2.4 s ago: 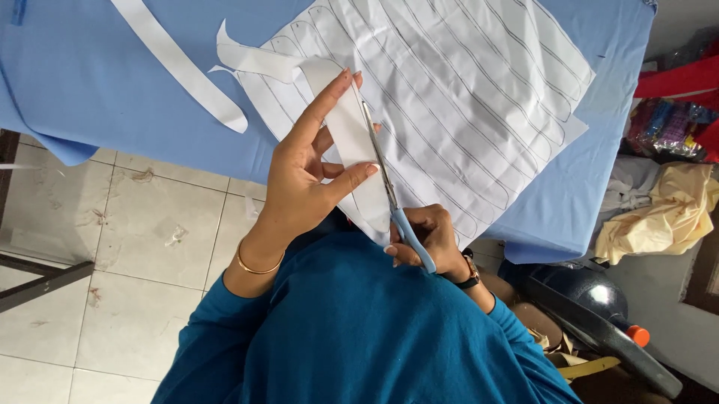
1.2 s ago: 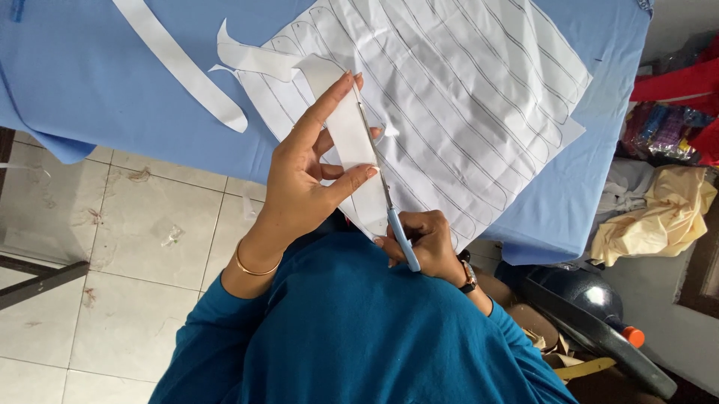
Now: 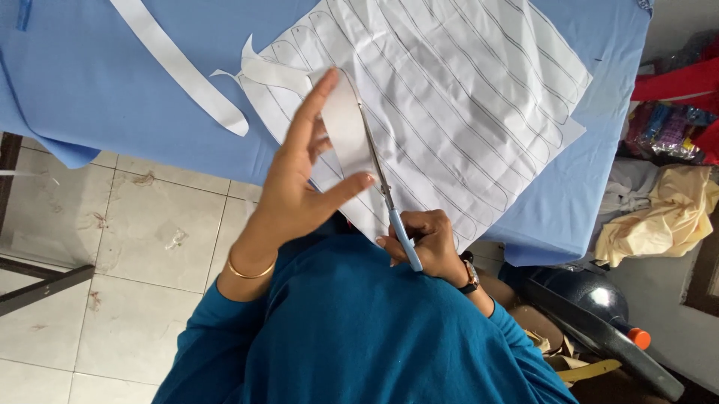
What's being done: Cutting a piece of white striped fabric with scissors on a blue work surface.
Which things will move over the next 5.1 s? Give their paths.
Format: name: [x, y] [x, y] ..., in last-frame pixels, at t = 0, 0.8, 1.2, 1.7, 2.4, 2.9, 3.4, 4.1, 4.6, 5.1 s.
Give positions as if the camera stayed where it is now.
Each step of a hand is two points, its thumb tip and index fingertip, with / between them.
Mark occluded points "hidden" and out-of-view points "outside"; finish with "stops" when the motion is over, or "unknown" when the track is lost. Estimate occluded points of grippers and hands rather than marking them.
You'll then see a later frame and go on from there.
white fabric strip: [346, 129] [325, 105] [337, 122] [340, 125] [344, 130] [350, 138] [333, 119] [330, 110] [332, 109] [351, 126]
left hand: [374, 180]/[328, 78] [351, 136]/[328, 70] [362, 147]/[341, 81] [368, 151]/[346, 85] [368, 163]/[337, 79] [374, 173]/[347, 91] [349, 150]/[303, 61] [354, 140]/[316, 68] [355, 142]/[319, 71] [373, 161]/[342, 89]

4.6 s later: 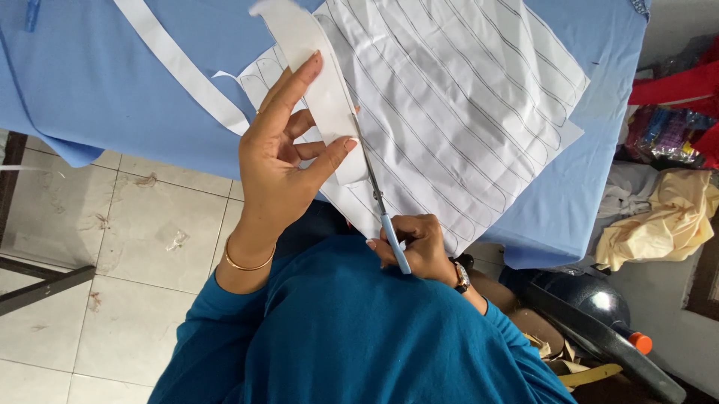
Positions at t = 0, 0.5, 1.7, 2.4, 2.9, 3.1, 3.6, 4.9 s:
white fabric strip: [330, 105] [349, 123] [360, 134] [331, 90] [344, 103] [347, 103] [357, 115] [358, 124]
left hand: [353, 138]/[317, 69] [370, 157]/[340, 86] [381, 175]/[358, 108] [348, 121]/[316, 56] [365, 135]/[332, 71] [366, 135]/[333, 71] [375, 153]/[347, 92] [376, 159]/[347, 95]

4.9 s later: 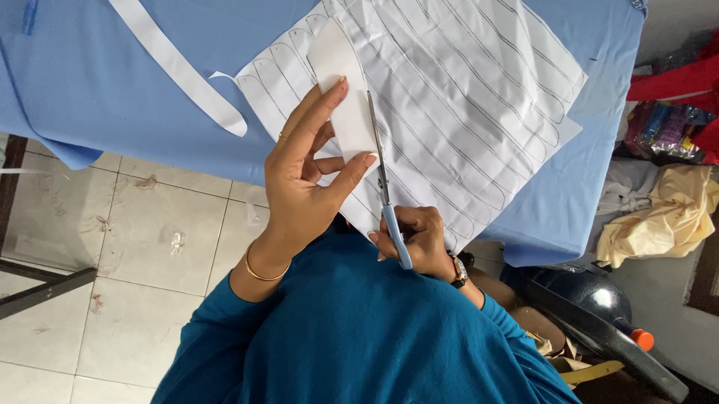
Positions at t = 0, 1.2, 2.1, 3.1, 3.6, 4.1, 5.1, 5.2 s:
white fabric strip: [353, 121] [358, 126] [361, 133] [339, 91] [339, 102] [350, 117] [356, 134] [357, 137]
left hand: [372, 157]/[342, 92] [372, 161]/[350, 90] [377, 172]/[356, 106] [354, 119]/[318, 52] [356, 128]/[324, 61] [364, 144]/[340, 82] [369, 164]/[344, 94] [369, 167]/[346, 97]

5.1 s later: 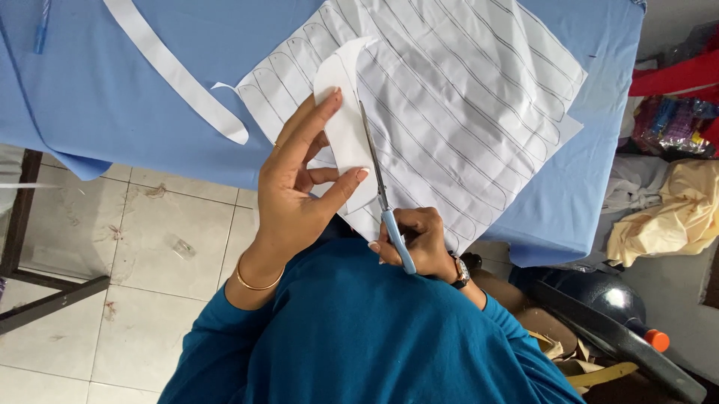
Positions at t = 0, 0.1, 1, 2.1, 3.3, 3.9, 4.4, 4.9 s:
blue-handled scissors: [381, 191] [381, 191] [382, 191] [383, 192] [385, 191] [401, 188] [354, 151] [343, 187]
white fabric strip: [349, 140] [350, 143] [350, 157] [353, 169] [350, 177] [337, 183] [204, 287] [150, 37]
left hand: [364, 169]/[336, 102] [363, 171]/[337, 105] [364, 188]/[341, 117] [362, 206]/[346, 132] [357, 214]/[346, 140] [341, 216]/[335, 141] [173, 224]/[143, 204] outside
right hand: [368, 242]/[386, 243] [368, 244]/[386, 243] [369, 245]/[385, 244] [370, 242]/[392, 247] [373, 244]/[393, 246] [381, 237]/[397, 247] [348, 200]/[362, 179] [383, 207]/[371, 195]

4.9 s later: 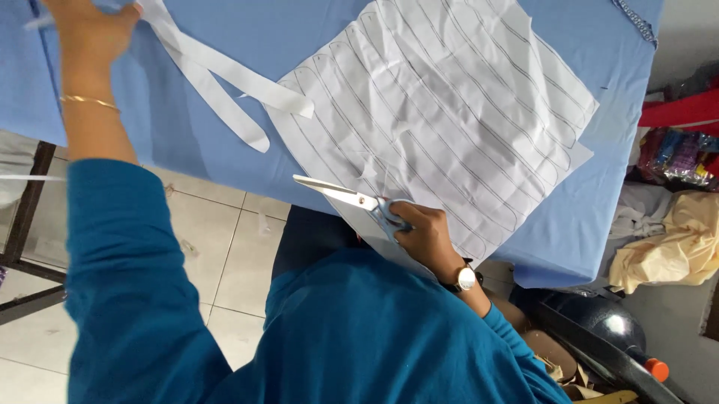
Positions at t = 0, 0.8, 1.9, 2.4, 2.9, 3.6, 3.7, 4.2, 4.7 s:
blue-handled scissors: [362, 201] [390, 210] [536, 329] [524, 232] [402, 200] [479, 180] [477, 172] [480, 99] [503, 103]
white fabric strip: [185, 47] [183, 38] [151, 27] [156, 147] [402, 175] [378, 153] [394, 157] [374, 131] [283, 63]
white fabric strip: [202, 82] [202, 82] [172, 87] [171, 165] [382, 205] [376, 161] [387, 165] [384, 135] [287, 70]
left hand: outside [244, 77]/[239, 72] [158, 60]/[150, 36] [116, 120]/[137, 109] [378, 199]/[376, 161] [242, 55]/[179, 46] [320, 92]/[241, 30] [355, 161]/[340, 178] outside
right hand: [399, 222]/[389, 211] [422, 240]/[413, 230] [535, 391]/[535, 372] [495, 282]/[495, 265] [371, 268]/[394, 245] [435, 235]/[454, 230] [437, 228]/[453, 222] [452, 177]/[460, 164] [469, 156]/[477, 152]

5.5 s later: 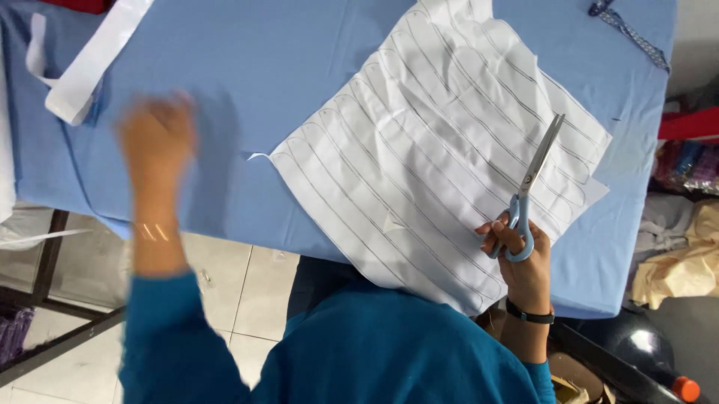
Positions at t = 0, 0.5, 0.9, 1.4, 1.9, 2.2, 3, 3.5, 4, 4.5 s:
blue-handled scissors: [528, 180] [563, 200] [567, 212] [491, 211] [470, 241] [463, 268] [447, 263] [452, 279] [469, 281] [461, 267]
white striped fabric sheet: [438, 160] [431, 145] [434, 90] [463, 93] [468, 98] [470, 102] [468, 117] [472, 119] [482, 120] [480, 127]
left hand: [179, 92]/[183, 132] [350, 184]/[338, 172] [320, 6]/outside [374, 194]/[353, 190] [400, 185]/[401, 174] [418, 189]/[414, 172] [391, 201]/[406, 199] [411, 210]/[422, 191] [436, 192]/[455, 173] [439, 205]/[458, 190]
right hand: [493, 225]/[496, 229] [524, 232]/[529, 235] [527, 242]/[531, 249] [472, 263]/[475, 264] [465, 307]/[461, 293] [466, 337]/[466, 318] [448, 319]/[452, 314] [458, 337]/[461, 327] [466, 340]/[465, 326] [457, 330]/[454, 319]

